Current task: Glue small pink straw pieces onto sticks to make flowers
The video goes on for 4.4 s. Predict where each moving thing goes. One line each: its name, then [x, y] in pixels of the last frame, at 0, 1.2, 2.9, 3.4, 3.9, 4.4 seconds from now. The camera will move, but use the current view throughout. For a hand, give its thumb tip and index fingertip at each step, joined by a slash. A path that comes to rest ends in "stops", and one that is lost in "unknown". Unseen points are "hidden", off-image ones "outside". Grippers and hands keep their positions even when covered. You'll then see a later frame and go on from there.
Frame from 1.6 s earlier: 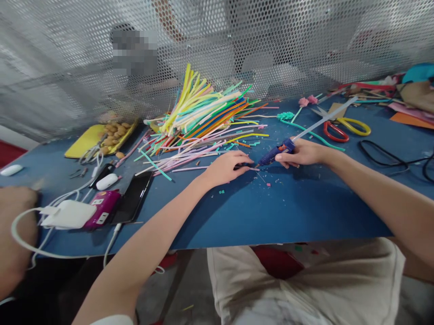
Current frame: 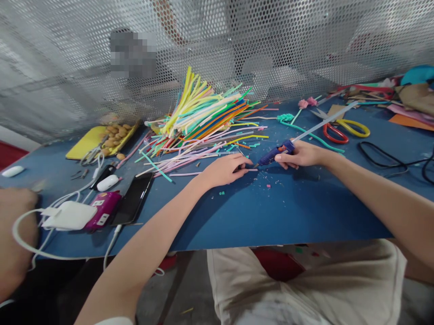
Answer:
blue hot glue gun: [279, 152] [280, 150] [279, 151] [325, 109] [331, 122] [331, 122]
thin pink stick: [249, 170] [248, 171] [247, 172] [247, 172] [248, 170] [245, 155]
left hand: [247, 170]/[252, 167] [249, 166]/[252, 165] [248, 167]/[253, 166] [246, 165]/[249, 164] [245, 170]/[243, 170] [240, 156]/[240, 156]
right hand: [273, 161]/[286, 168] [274, 160]/[289, 167] [273, 160]/[290, 167] [311, 123]/[322, 111] [271, 153]/[280, 153] [270, 177]/[272, 176]

